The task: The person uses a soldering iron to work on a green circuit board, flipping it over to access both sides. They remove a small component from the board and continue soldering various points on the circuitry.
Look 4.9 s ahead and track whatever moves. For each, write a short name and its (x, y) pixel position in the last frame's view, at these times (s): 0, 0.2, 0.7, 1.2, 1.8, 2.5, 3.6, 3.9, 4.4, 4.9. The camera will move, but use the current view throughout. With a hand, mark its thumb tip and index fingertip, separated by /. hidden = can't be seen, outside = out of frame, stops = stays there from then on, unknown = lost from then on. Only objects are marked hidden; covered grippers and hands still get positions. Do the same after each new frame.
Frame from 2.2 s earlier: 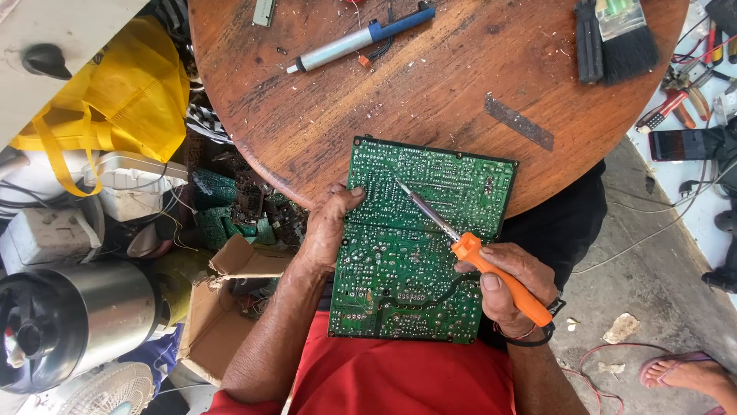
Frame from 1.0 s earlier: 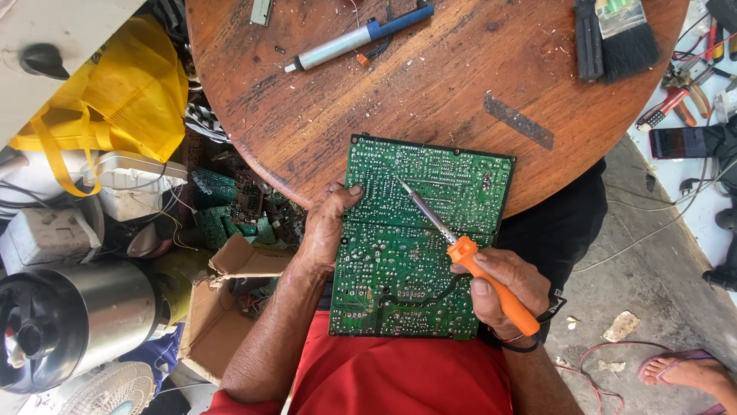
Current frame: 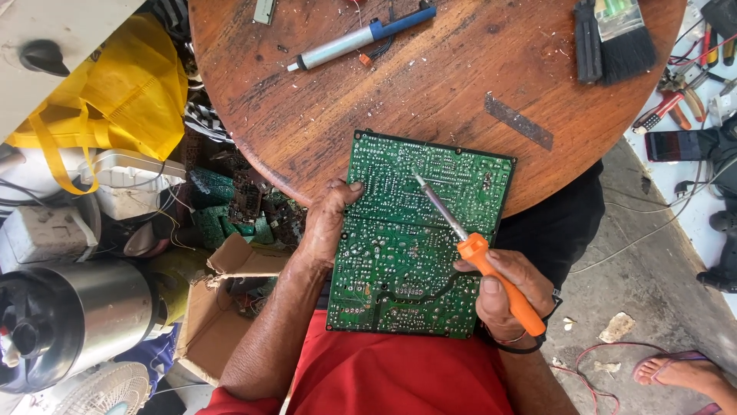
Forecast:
right hand: (488, 278)/(489, 256) (477, 270)/(477, 252) (499, 262)/(491, 243) (497, 260)/(490, 240) (485, 273)/(485, 253) (471, 275)/(474, 259) (473, 273)/(472, 255) (473, 276)/(474, 258) (471, 272)/(475, 252) (490, 261)/(484, 242)

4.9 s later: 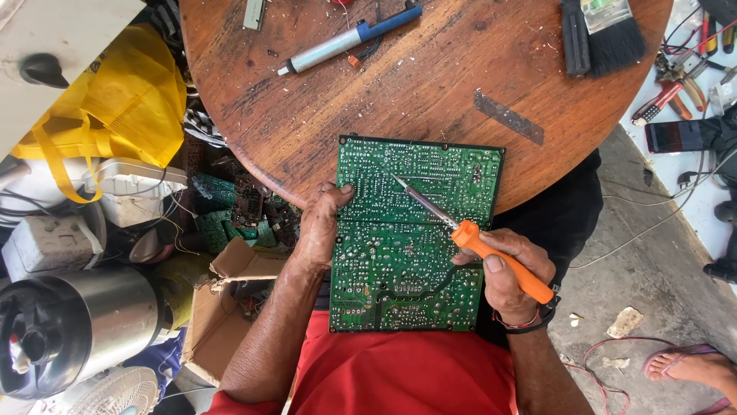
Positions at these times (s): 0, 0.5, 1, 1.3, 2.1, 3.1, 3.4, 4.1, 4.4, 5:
orange-handled soldering iron: (469, 236) (455, 248) (459, 247) (463, 248) (463, 249) (456, 251) (455, 251) (444, 254) stops
left hand: (354, 189)/(349, 193) (345, 189)/(337, 194) (361, 187)/(348, 198) (360, 184)/(347, 200) (356, 180)/(344, 196) (362, 178)/(355, 195) (365, 176)/(355, 193) (353, 187)/(368, 165) (353, 189)/(360, 164) (347, 193)/(334, 200)
right hand: (484, 258)/(478, 239) (460, 276)/(461, 259) (465, 274)/(465, 255) (470, 275)/(472, 256) (468, 277)/(470, 257) (464, 278)/(466, 261) (463, 278)/(463, 261) (449, 282)/(453, 266) (455, 282)/(460, 263) (456, 283)/(461, 264)

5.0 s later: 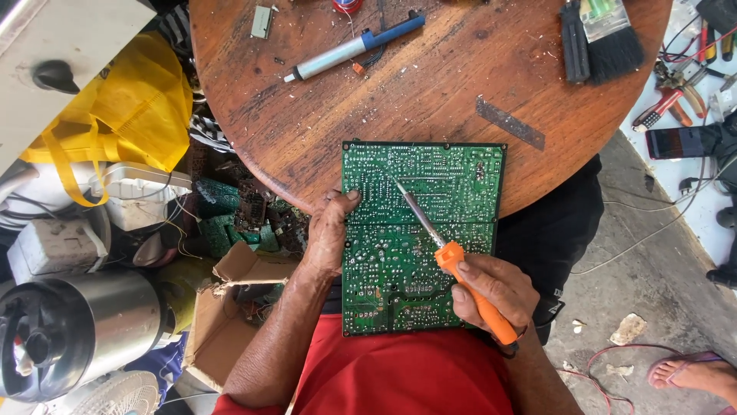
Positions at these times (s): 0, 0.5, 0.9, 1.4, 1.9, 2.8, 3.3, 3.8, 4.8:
green circuit board: (420, 237) (420, 235) (419, 238) (421, 237) (422, 234) (419, 241) (415, 242) (437, 247) (432, 233)
orange-handled soldering iron: (451, 258) (444, 257) (514, 259) (458, 255) (457, 253) (471, 279) (509, 277) (584, 260) (576, 226)
left hand: (351, 196)/(338, 203) (352, 195)/(340, 203) (351, 194)/(350, 195) (353, 195)/(342, 203) (354, 195)/(339, 203) (353, 204)/(336, 213) (332, 211)/(334, 208) unknown
right hand: (458, 285)/(463, 266) (447, 284)/(452, 268) (504, 283)/(486, 272) (465, 283)/(474, 263) (463, 284)/(472, 262) (487, 321)/(491, 289) (474, 321)/(506, 302) (535, 289)/(588, 286) (534, 259)/(586, 255)

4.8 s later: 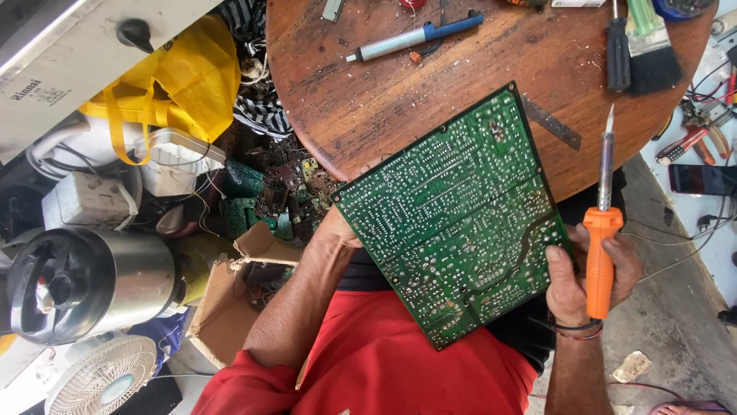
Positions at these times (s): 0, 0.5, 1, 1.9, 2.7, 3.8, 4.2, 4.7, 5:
orange-handled soldering iron: (602, 219) (564, 264) (464, 252) (465, 249) stops
right hand: (557, 249)/(610, 245) (561, 303)/(574, 290) (472, 275)/(482, 256) (471, 273)/(482, 255) (476, 270)/(484, 251) stops

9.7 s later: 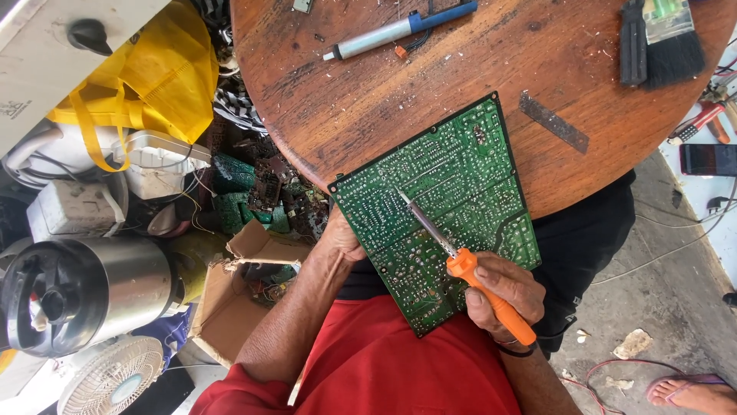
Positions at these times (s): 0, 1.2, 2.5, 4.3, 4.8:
orange-handled soldering iron: (463, 264) (464, 267) (461, 270) (480, 265) (499, 254)
small dark electronic component: hidden hidden hidden (341, 162) (326, 168)
right hand: (475, 291)/(481, 270) (476, 294)/(483, 273) (470, 302)/(478, 281) (497, 304)/(501, 276) (509, 286)/(517, 270)

